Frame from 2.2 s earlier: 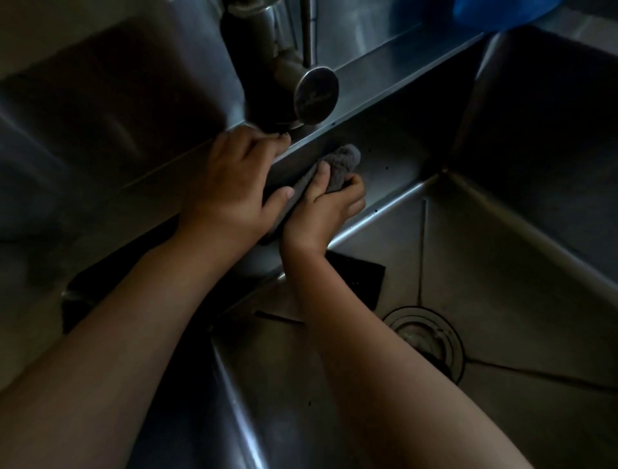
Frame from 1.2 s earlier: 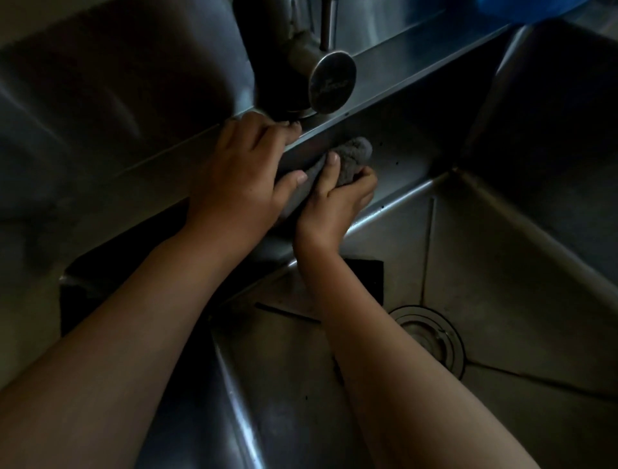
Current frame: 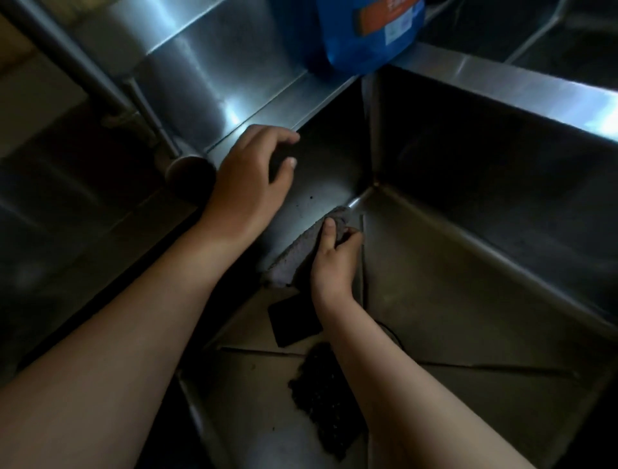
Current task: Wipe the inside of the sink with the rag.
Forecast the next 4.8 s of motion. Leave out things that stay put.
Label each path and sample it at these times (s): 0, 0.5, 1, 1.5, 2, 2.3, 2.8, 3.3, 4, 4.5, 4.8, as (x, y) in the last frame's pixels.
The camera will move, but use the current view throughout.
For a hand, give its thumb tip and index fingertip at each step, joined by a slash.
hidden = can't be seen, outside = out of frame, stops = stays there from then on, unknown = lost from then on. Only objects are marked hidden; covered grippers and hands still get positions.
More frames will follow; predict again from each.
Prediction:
gray rag: (304, 251) (276, 226) (276, 208) (278, 213) (289, 230) (277, 173) (308, 195) (302, 195) (329, 195) (322, 143) (332, 144)
left hand: (286, 152)/(290, 131) (294, 144)/(295, 113) (287, 152)/(309, 112) (281, 150)/(312, 107) (276, 146)/(307, 109) (280, 140)/(308, 113) (279, 142)/(305, 110) (288, 147)/(304, 111) (292, 146)/(301, 111) (297, 143)/(300, 115) (300, 140)/(300, 115)
right hand: (332, 219)/(336, 228) (300, 195)/(304, 203) (296, 183)/(303, 188) (294, 185)/(309, 191) (305, 206)/(311, 211) (296, 147)/(308, 153) (323, 174)/(331, 180) (319, 171)/(324, 179) (343, 175)/(358, 180) (338, 119)/(349, 128) (352, 117)/(364, 125)

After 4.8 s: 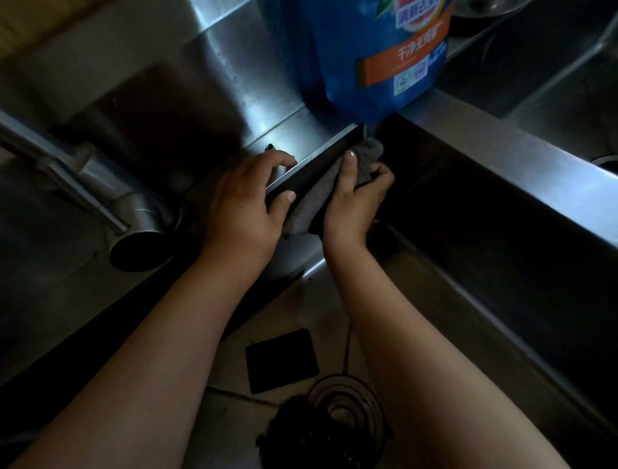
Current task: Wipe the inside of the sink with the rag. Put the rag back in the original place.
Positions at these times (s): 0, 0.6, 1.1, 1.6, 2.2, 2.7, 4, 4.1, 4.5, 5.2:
gray rag: (326, 186) (334, 241) (333, 283) outside hidden hidden hidden hidden hidden hidden
left hand: (285, 192)/(288, 163) (287, 198)/(291, 160) (255, 263)/(250, 220) outside unknown
right hand: (351, 160)/(365, 167) (354, 216)/(361, 220) (357, 233)/(353, 243) (281, 349)/(267, 397) unknown

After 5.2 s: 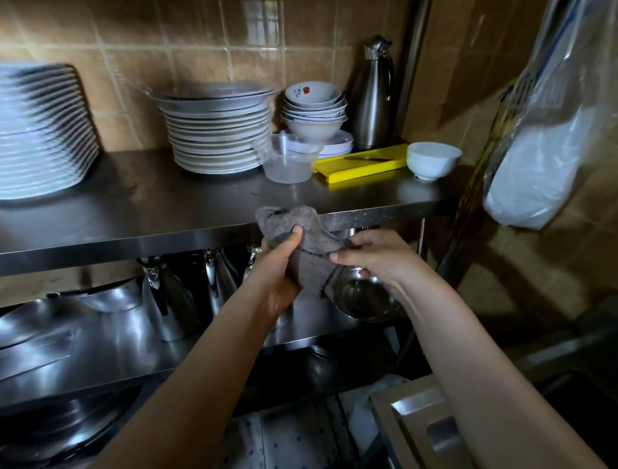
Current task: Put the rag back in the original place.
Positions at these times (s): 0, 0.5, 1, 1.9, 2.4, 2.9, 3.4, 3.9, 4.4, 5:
gray rag: (307, 250) (333, 270) (374, 275) (424, 235) (321, 190) (315, 158) (382, 159) (392, 166) (365, 173) (355, 181)
left hand: (305, 229)/(301, 224) (316, 236)/(295, 226) (362, 215)/(351, 210) (340, 163)/(334, 159) (315, 140)/(305, 135) (291, 126)/(280, 122) (332, 147)/(327, 141) (338, 173)/(338, 170) (335, 175)/(336, 178) (341, 179)/(335, 181)
right hand: (330, 255)/(342, 249) (331, 216)/(334, 203) (362, 216)/(379, 203) (394, 283)/(388, 267) (325, 277)/(319, 261) (399, 198)/(401, 201) (441, 138)/(449, 140) (418, 152)/(428, 154) (358, 165)/(363, 166) (347, 168)/(349, 175)

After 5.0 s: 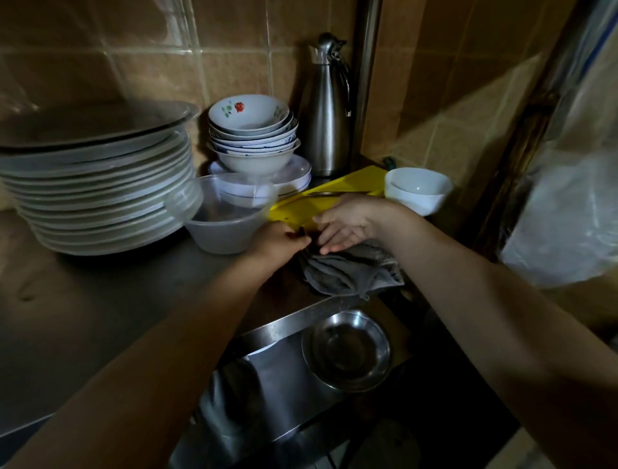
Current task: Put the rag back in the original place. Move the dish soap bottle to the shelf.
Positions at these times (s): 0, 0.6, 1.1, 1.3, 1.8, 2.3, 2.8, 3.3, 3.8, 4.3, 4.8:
left hand: (308, 240)/(299, 240) (329, 232)/(325, 220) (463, 268)/(463, 244) (566, 348)/(574, 315) unknown
right hand: (315, 223)/(319, 231) (368, 236)/(370, 218) (593, 316)/(593, 283) outside unknown

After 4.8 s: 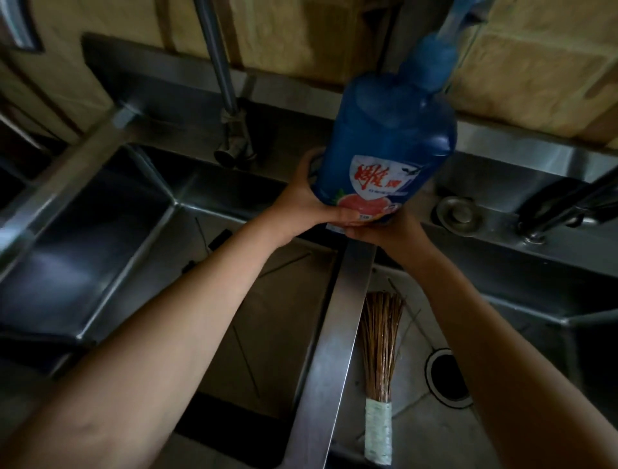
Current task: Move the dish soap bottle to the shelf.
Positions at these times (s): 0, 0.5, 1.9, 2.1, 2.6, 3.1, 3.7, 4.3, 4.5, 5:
blue dish soap bottle: (384, 150) (231, 156) hidden hidden hidden hidden hidden hidden hidden hidden
left hand: (356, 217)/(329, 156) (221, 289)/(157, 181) unknown
right hand: (347, 236)/(363, 195) (240, 292)/(257, 205) unknown

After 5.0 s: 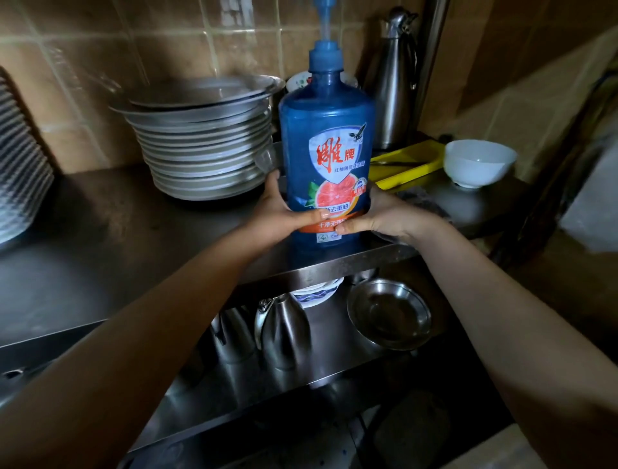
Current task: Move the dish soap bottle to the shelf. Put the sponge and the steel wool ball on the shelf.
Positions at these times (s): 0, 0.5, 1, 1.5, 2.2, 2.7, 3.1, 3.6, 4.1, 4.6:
left hand: (326, 213)/(286, 170) (309, 213)/(272, 167) (387, 248)/(372, 202) outside outside outside outside outside outside outside
right hand: (338, 235)/(341, 189) (343, 229)/(376, 180) (434, 257)/(476, 204) outside outside outside outside outside outside outside

